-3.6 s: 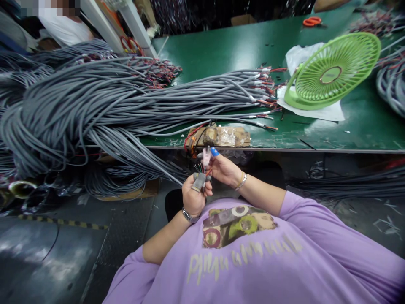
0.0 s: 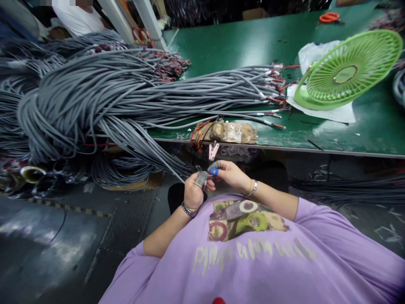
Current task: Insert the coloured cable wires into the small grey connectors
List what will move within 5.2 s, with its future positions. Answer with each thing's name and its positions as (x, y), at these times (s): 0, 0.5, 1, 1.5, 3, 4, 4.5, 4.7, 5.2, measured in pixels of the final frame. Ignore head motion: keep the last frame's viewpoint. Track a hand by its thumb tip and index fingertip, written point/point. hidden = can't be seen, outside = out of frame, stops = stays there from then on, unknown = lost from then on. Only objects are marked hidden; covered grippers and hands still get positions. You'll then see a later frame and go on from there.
grey cable end with coloured wires: (201, 177) (199, 178) (202, 178) (200, 177) (204, 178) (205, 170) (201, 173) (202, 171) (205, 169)
left hand: (207, 173)/(209, 180) (204, 174)/(208, 177) (208, 174)/(210, 181) (204, 172)/(207, 178) (208, 176)/(209, 181) (210, 167)/(211, 173) (204, 172)/(206, 173) (205, 169)/(207, 171) (208, 167)/(209, 170)
right hand: (208, 172)/(211, 171) (207, 173)/(211, 173) (211, 172)/(213, 172) (211, 174)/(214, 174) (214, 162)/(216, 164) (220, 138)/(210, 152) (212, 145)/(210, 153) (214, 142)/(211, 152) (214, 144)/(210, 149)

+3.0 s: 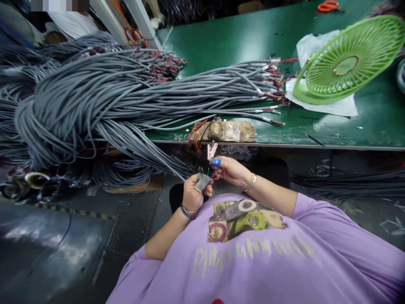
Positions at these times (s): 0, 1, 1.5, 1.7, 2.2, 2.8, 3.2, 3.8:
grey cable end with coloured wires: (203, 179) (203, 170) (200, 174) (201, 171) (204, 169) (199, 172) (204, 175) (202, 175)
left hand: (207, 176)/(209, 181) (208, 167)/(210, 173) (203, 173)/(205, 174) (204, 170)/(206, 171) (207, 168)/(208, 171) (202, 170)/(205, 172) (208, 173)/(209, 177) (205, 171)/(208, 176)
right hand: (212, 162)/(215, 164) (217, 137)/(208, 152) (210, 145)/(209, 154) (212, 141)/(209, 152) (212, 143)/(208, 149) (213, 154)/(209, 160) (211, 168)/(213, 168) (215, 147)/(215, 157)

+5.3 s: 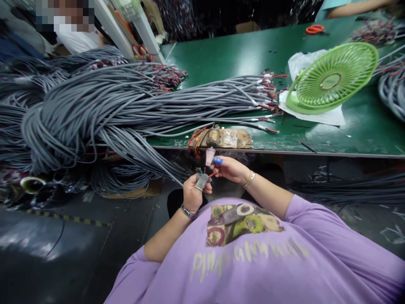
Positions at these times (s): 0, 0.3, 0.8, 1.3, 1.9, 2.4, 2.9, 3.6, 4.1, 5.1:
right hand: (215, 160)/(211, 164) (212, 180)/(212, 176) (208, 178)/(210, 177) (209, 177)/(212, 176) (203, 176)/(208, 174) (206, 172)/(210, 174) (205, 178)/(209, 177) (212, 151)/(211, 161) (212, 146)/(207, 161) (212, 144)/(207, 157)

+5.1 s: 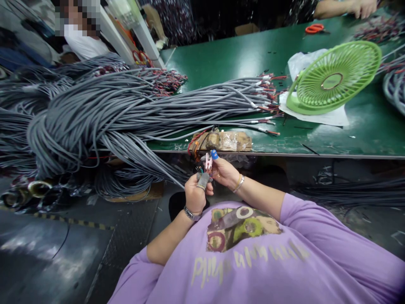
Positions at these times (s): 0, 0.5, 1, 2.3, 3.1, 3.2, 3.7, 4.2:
grey cable end with coloured wires: (202, 178) (198, 184) (200, 178) (216, 191) (210, 188) stops
left hand: (207, 174)/(208, 180) (202, 179)/(205, 185) (204, 173)/(206, 178) (222, 189)/(218, 197) (215, 185)/(215, 192) stops
right hand: (212, 147)/(206, 160) (209, 155)/(206, 162) (210, 152)/(206, 161) (213, 173)/(216, 174) (210, 181)/(214, 181) (210, 183)/(214, 183) (221, 172)/(219, 173) (212, 183)/(216, 184)

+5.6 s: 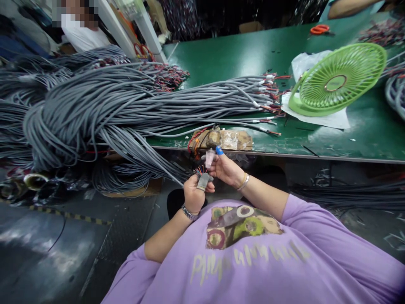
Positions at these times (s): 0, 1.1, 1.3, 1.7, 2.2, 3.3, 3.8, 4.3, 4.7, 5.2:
grey cable end with coloured wires: (202, 178) (202, 177) (202, 180) (201, 176) (203, 176) (203, 186) stops
left hand: (207, 176)/(209, 179) (208, 174)/(211, 182) (208, 178)/(211, 185) (207, 173)/(209, 182) (208, 173)/(210, 182) (210, 183)/(212, 191) (204, 180)/(207, 190) (207, 182)/(209, 191) stops
right hand: (214, 146)/(206, 160) (216, 145)/(205, 158) (212, 149)/(206, 160) (214, 148)/(205, 159) (213, 145)/(204, 157) (205, 180)/(208, 179) (206, 179)/(211, 179) (203, 178)/(208, 172) (204, 178)/(211, 172) (207, 177)/(212, 173)

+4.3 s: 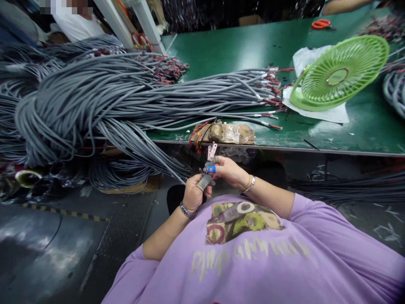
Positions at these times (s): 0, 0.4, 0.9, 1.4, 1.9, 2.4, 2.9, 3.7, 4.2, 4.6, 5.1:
grey cable end with coloured wires: (204, 180) (205, 179) (204, 179) (206, 180) (209, 182) (207, 181) (206, 180) (205, 169) (205, 171) (200, 175) (203, 178)
left hand: (209, 176)/(211, 184) (210, 175)/(212, 185) (209, 176)/(212, 184) (209, 177)/(212, 185) (214, 179)/(215, 186) (212, 178)/(213, 186) (210, 176)/(212, 185) (209, 164)/(212, 172) (209, 167)/(212, 175) (203, 171)/(208, 177) (206, 175)/(209, 178)
right hand: (206, 171)/(210, 166) (207, 171)/(213, 165) (210, 170)/(214, 167) (211, 171)/(215, 166) (212, 173)/(212, 165) (213, 166)/(213, 166) (209, 173)/(214, 165) (214, 140)/(207, 153) (219, 142)/(211, 156) (221, 148)/(218, 158) (219, 159)/(217, 167)

